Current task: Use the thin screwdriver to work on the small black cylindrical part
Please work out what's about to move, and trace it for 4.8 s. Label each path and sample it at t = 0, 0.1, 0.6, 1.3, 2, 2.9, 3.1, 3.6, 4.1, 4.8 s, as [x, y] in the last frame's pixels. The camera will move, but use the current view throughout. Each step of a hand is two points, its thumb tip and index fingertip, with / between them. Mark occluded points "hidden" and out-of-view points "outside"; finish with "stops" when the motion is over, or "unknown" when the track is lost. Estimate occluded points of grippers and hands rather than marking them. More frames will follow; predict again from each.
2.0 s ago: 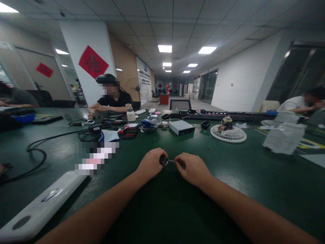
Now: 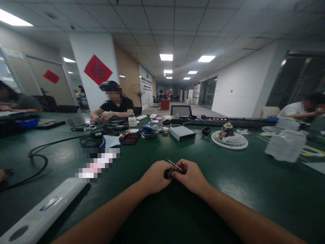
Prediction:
small black cylindrical part: [168, 174] [168, 173] [164, 168] [165, 170] [161, 165] [170, 176] [170, 176] [164, 167] stops
left hand: [171, 177]/[176, 175] [170, 175]/[174, 174] [168, 171]/[166, 167] [167, 172]/[167, 169] [165, 168]/[162, 168] [177, 183]/[178, 175] [176, 183]/[178, 176] [168, 171]/[166, 167] [168, 172]/[166, 167] [164, 171]/[166, 167]
right hand: [173, 174]/[175, 172] [175, 171]/[175, 169] [177, 173]/[171, 171] [177, 173]/[171, 172] [172, 174]/[173, 172] [176, 174]/[178, 173] [175, 173]/[177, 173] [180, 171]/[177, 170] [179, 173]/[175, 172] [178, 173]/[172, 172]

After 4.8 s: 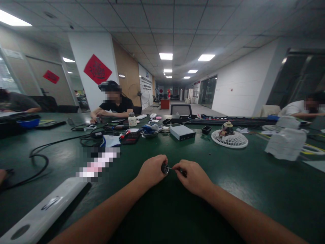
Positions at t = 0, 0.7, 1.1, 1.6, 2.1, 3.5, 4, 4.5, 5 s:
left hand: [165, 170]/[166, 167] [164, 170]/[165, 166] [164, 169]/[164, 164] [166, 170]/[166, 165] [166, 170]/[167, 166] [175, 177]/[172, 169] [175, 178]/[172, 171] [176, 179]/[174, 171] [166, 168]/[164, 163]
right hand: [178, 172]/[173, 171] [178, 175]/[177, 173] [175, 184]/[178, 179] [179, 177]/[181, 174] [179, 170]/[178, 169] [176, 169]/[175, 170] [176, 170]/[175, 173] [176, 171]/[177, 172] [178, 172]/[174, 170]

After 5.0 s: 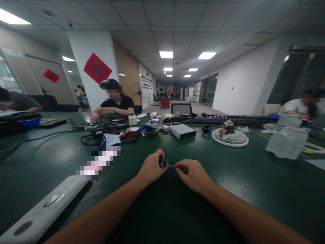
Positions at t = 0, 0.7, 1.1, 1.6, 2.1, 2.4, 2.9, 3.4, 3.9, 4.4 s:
small black cylindrical part: [163, 163] [165, 167] [166, 166] [162, 164] [162, 163] [163, 164] [169, 171] [170, 172] [170, 172] [165, 167]
left hand: [166, 166]/[164, 161] [164, 167]/[166, 164] [164, 168]/[168, 165] [161, 166]/[165, 163] [161, 166]/[166, 166] [163, 166]/[167, 167] [171, 171]/[172, 174] [174, 176]/[174, 174] [173, 176]/[175, 171] [169, 170]/[169, 168]

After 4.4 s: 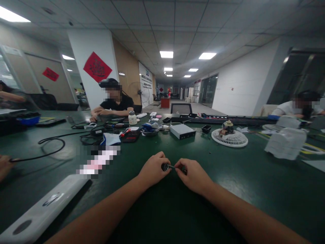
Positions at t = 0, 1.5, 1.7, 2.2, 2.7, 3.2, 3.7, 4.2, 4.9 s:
left hand: [169, 169]/[169, 168] [171, 170]/[172, 163] [174, 173]/[177, 165] [176, 172]/[177, 165] [175, 173]/[175, 164] [177, 177]/[178, 168] [169, 170]/[168, 164] [164, 167]/[166, 164] [165, 169]/[168, 166]
right hand: [178, 170]/[175, 171] [178, 167]/[175, 165] [177, 168]/[175, 166] [176, 169]/[172, 167] [176, 167]/[176, 165] [176, 169]/[178, 169] [179, 166]/[178, 164] [177, 172]/[174, 172] [179, 170]/[175, 170]

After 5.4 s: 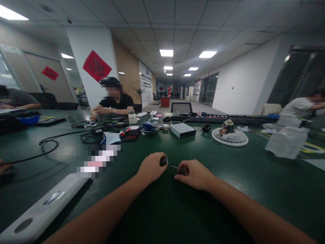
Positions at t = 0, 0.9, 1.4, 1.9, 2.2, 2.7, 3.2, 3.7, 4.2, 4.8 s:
small black cylindrical part: [164, 161] [171, 168] [171, 171] [163, 162] [167, 167] [162, 162] [168, 165] [170, 168] [168, 165] [166, 165]
thin screwdriver: [180, 169] [183, 162] [180, 166] [178, 167] [179, 171] [177, 177] [182, 163] [182, 162] [182, 162] [181, 168]
left hand: [167, 164]/[167, 161] [176, 177]/[173, 167] [177, 176]/[177, 170] [166, 164]/[166, 163] [166, 165]/[168, 168] [161, 163]/[163, 159] [168, 169]/[170, 163] [174, 175]/[177, 165] [170, 168]/[171, 163] [165, 166]/[169, 164]
right hand: [177, 177]/[179, 173] [178, 168]/[177, 167] [175, 172]/[178, 169] [178, 168]/[175, 167] [176, 172]/[171, 170] [175, 184]/[177, 178] [178, 167]/[175, 166] [178, 167]/[178, 166] [180, 164]/[178, 160] [179, 170]/[173, 169]

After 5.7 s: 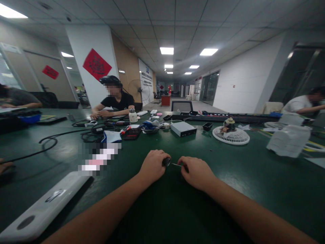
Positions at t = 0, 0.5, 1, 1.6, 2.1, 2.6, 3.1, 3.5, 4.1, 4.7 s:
small black cylindrical part: [167, 161] [165, 160] [172, 166] [170, 164] [166, 162] [166, 162] [166, 162] [165, 159] [170, 166] [166, 160]
thin screwdriver: [182, 166] [183, 163] [184, 160] [181, 161] [179, 166] [180, 167] [180, 168] [179, 166] [183, 160] [182, 163]
left hand: [164, 163]/[171, 161] [164, 164]/[169, 160] [175, 171]/[175, 164] [171, 168]/[173, 162] [164, 163]/[168, 160] [163, 162]/[170, 161] [163, 163]/[171, 161] [163, 162]/[168, 155] [173, 170]/[177, 164] [167, 162]/[169, 160]
right hand: [183, 167]/[178, 165] [179, 169]/[178, 166] [179, 166]/[178, 164] [179, 164]/[178, 161] [178, 168]/[174, 167] [179, 168]/[174, 167] [180, 170]/[176, 169] [176, 173]/[177, 170] [178, 165]/[179, 163] [181, 164]/[177, 163]

